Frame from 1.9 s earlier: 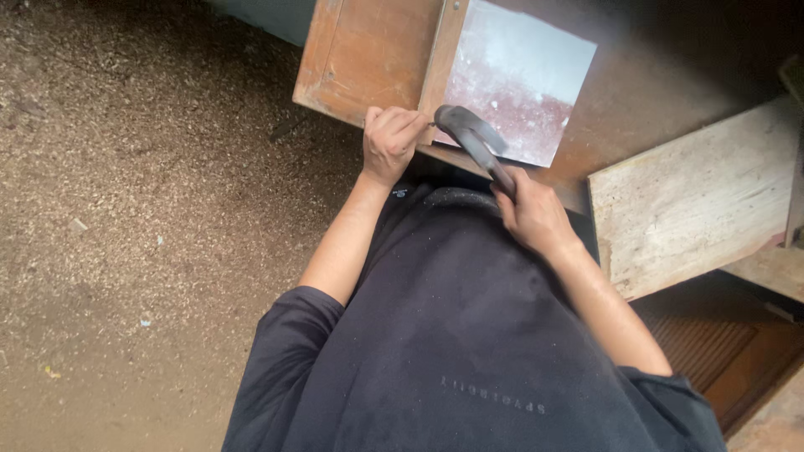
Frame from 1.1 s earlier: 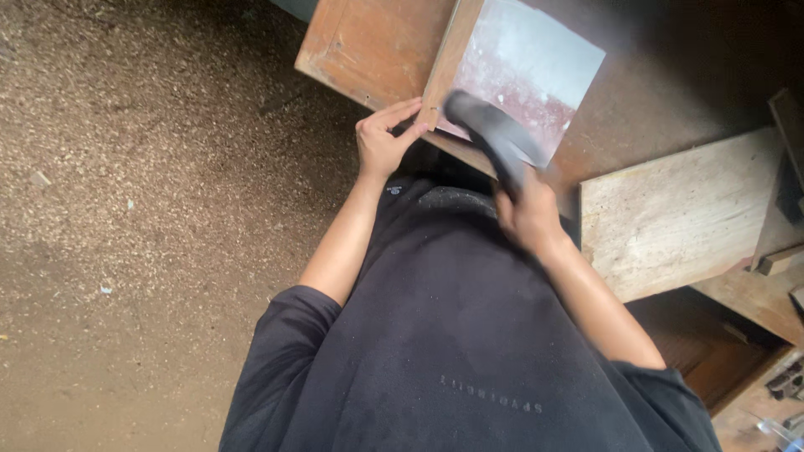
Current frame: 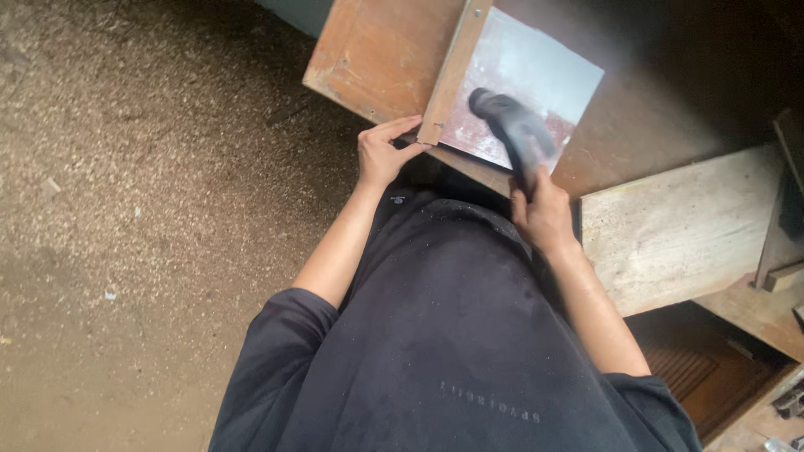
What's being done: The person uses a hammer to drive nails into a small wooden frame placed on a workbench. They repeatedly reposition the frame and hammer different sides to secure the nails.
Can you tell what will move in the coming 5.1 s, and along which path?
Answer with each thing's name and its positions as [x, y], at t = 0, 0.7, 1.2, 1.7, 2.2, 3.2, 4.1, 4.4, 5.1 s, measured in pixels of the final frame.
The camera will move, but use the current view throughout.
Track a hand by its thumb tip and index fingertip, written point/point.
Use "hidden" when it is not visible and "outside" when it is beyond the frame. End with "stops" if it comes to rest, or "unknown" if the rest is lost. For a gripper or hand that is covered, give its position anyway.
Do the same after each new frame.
claw hammer with dark wooden handle: [523, 153] [552, 203] [529, 151] [532, 153] [543, 149] [546, 158] [604, 138] [593, 138] [590, 147]
small white board with nailed wooden strip: [514, 87] [508, 85] [505, 86] [509, 86] [514, 97] [533, 93] [540, 93] [550, 89] [542, 87]
left hand: [425, 143]/[417, 116] [424, 142]/[416, 117] [428, 142]/[418, 119] [426, 142]/[416, 119] [435, 150]/[425, 112] [461, 160]/[446, 120] [468, 167]/[449, 141] [471, 165]/[455, 144] [445, 158]/[445, 128]
right hand: [514, 182]/[528, 171] [506, 202]/[514, 179] [523, 176]/[534, 154] [526, 177]/[539, 165] [533, 173]/[542, 164] [533, 178]/[540, 174] [593, 156]/[597, 162] [581, 161]/[610, 132] [579, 167]/[595, 146]

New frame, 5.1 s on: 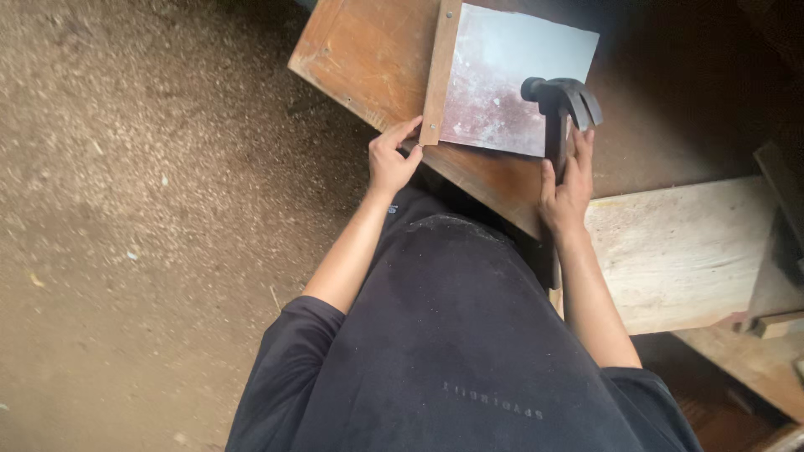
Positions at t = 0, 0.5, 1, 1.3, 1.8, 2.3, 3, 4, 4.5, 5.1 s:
claw hammer with dark wooden handle: [557, 138] [489, 158] [479, 159] [457, 151] [465, 157] [477, 151] [459, 138] [457, 146] [471, 179] [509, 148]
small white board with nailed wooden strip: [509, 79] [504, 52] [501, 45] [497, 37] [496, 34] [496, 37] [497, 33] [491, 34] [498, 34] [500, 32]
left hand: [417, 146]/[417, 117] [479, 34]/[484, 24] [470, 19]/[483, 12] [469, 11]/[475, 7] [467, 8]/[475, 5] [465, 6]/[474, 4] [470, 6]/[477, 4] [469, 6]/[477, 3] [469, 7]/[476, 7] [472, 12]/[478, 8]
right hand: [546, 158]/[562, 138] [476, 180]/[489, 173] [464, 183]/[477, 166] [451, 175]/[463, 161] [452, 184]/[466, 164] [464, 178]/[478, 167] [456, 175]/[463, 169] [459, 180]/[470, 162] [465, 196]/[478, 180] [491, 170]/[508, 162]

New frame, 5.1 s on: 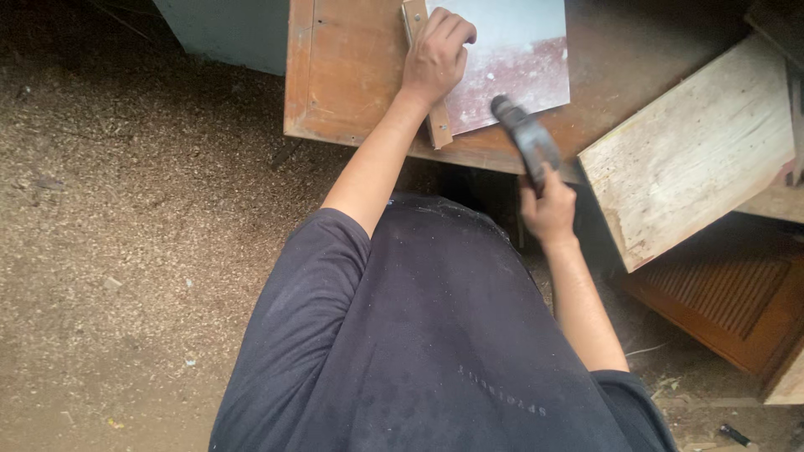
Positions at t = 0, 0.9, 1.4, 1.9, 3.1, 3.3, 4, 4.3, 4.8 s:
claw hammer with dark wooden handle: [534, 157] [651, 90] [651, 93] [646, 104] stops
small white board with nailed wooden strip: [492, 56] [517, 68] [524, 79] [502, 77] [493, 95] [494, 97] [485, 108] [479, 113] [496, 109]
left hand: [459, 47]/[465, 43] [461, 101]/[427, 46] [464, 110]/[435, 50] [460, 60]/[457, 17] [446, 54]/[400, 2] [443, 58]/[416, 3] [443, 50]/[439, 29] [445, 77]/[430, 16] [448, 104]/[426, 72]
right hand: [521, 180]/[535, 168] [622, 108]/[650, 100] [624, 102]/[656, 89] [525, 48]/[562, 1] [447, 41]/[455, 6] [446, 49]/[446, 26] [451, 59]/[449, 40] [445, 34]/[451, 31] [430, 57]/[449, 34]

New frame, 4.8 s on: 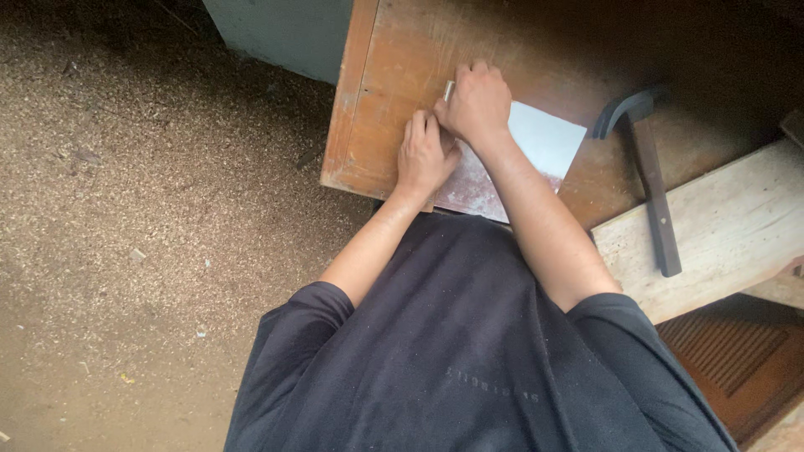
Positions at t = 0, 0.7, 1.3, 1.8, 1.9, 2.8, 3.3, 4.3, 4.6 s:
small white board with nailed wooden strip: [502, 158] [503, 158] [491, 160] [493, 186] [494, 188] [494, 203] [493, 200] [502, 196] [499, 189]
left hand: [457, 147]/[438, 116] [456, 151]/[444, 125] [447, 148]/[434, 104] [496, 174]/[517, 138] [509, 191]/[533, 149] [498, 151]/[500, 125] [490, 134]/[485, 128] [476, 116]/[474, 112] [482, 111]/[479, 92]
right hand: [444, 101]/[465, 83] [445, 104]/[458, 87] [523, 132]/[571, 101] [514, 219]/[535, 223] [512, 223]/[539, 226] [506, 238]/[529, 236] [503, 238]/[525, 237] [525, 232]/[542, 223] [526, 223]/[533, 210]

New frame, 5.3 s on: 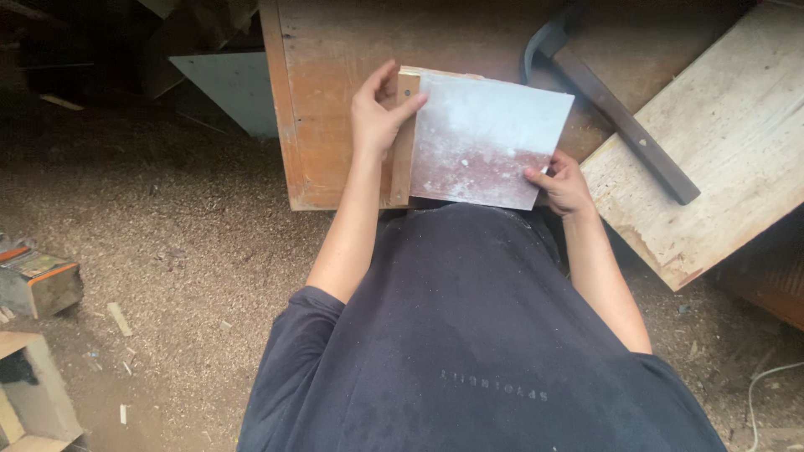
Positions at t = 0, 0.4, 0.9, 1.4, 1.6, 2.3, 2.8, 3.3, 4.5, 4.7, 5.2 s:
claw hammer with dark wooden handle: [618, 116] [618, 116] [618, 116] [618, 116] [618, 116] [618, 116] [611, 124] [596, 118] [500, 162] [494, 167] [489, 162]
small white board with nailed wooden strip: [479, 139] [486, 138] [474, 132] [463, 129] [474, 136] [459, 137] [428, 71] [431, 63] [427, 71] stops
left hand: [422, 100]/[393, 65] [427, 145]/[407, 94] [407, 156]/[416, 147] [396, 152]/[405, 147] [403, 150]/[402, 132] [407, 124]/[383, 78] [433, 137]/[458, 129] [454, 150]/[467, 134] [406, 99]/[369, 71] stops
right hand: [525, 175]/[527, 153] [529, 169]/[544, 150] [545, 144]/[546, 132] [541, 142]/[530, 122] [536, 142]/[534, 125] [530, 156]/[546, 126] [579, 126]/[607, 101] [579, 131]/[590, 130] [504, 171]/[510, 150] [507, 175]/[512, 154] [497, 171]/[504, 153]

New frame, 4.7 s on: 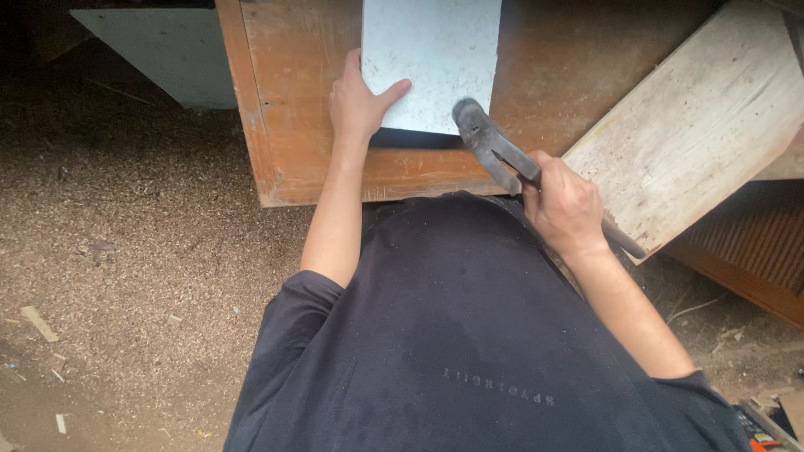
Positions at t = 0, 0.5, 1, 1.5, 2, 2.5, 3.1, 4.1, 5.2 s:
claw hammer with dark wooden handle: [528, 173] [521, 168] [535, 183] [545, 184] [558, 172] [545, 159] [578, 174] [552, 148] [610, 145]
small white board with nailed wooden strip: [428, 56] [431, 60] [426, 63] [433, 65] [435, 64] [443, 61] [438, 60] [450, 62] [458, 166]
left hand: [408, 83]/[365, 51] [410, 85]/[369, 53] [406, 84]/[363, 52] [428, 86]/[405, 32] [427, 82]/[406, 29] [428, 79]/[409, 28] [428, 77]/[409, 27] [409, 131]/[425, 72] [504, 145]/[482, 107]
right hand: [526, 178]/[534, 156] [515, 173]/[525, 154] [525, 191]/[538, 175] [530, 189]/[540, 170] [543, 180]/[554, 169] [532, 177]/[545, 173] [550, 180]/[564, 161] [528, 160]/[535, 155] [567, 141]/[567, 140]

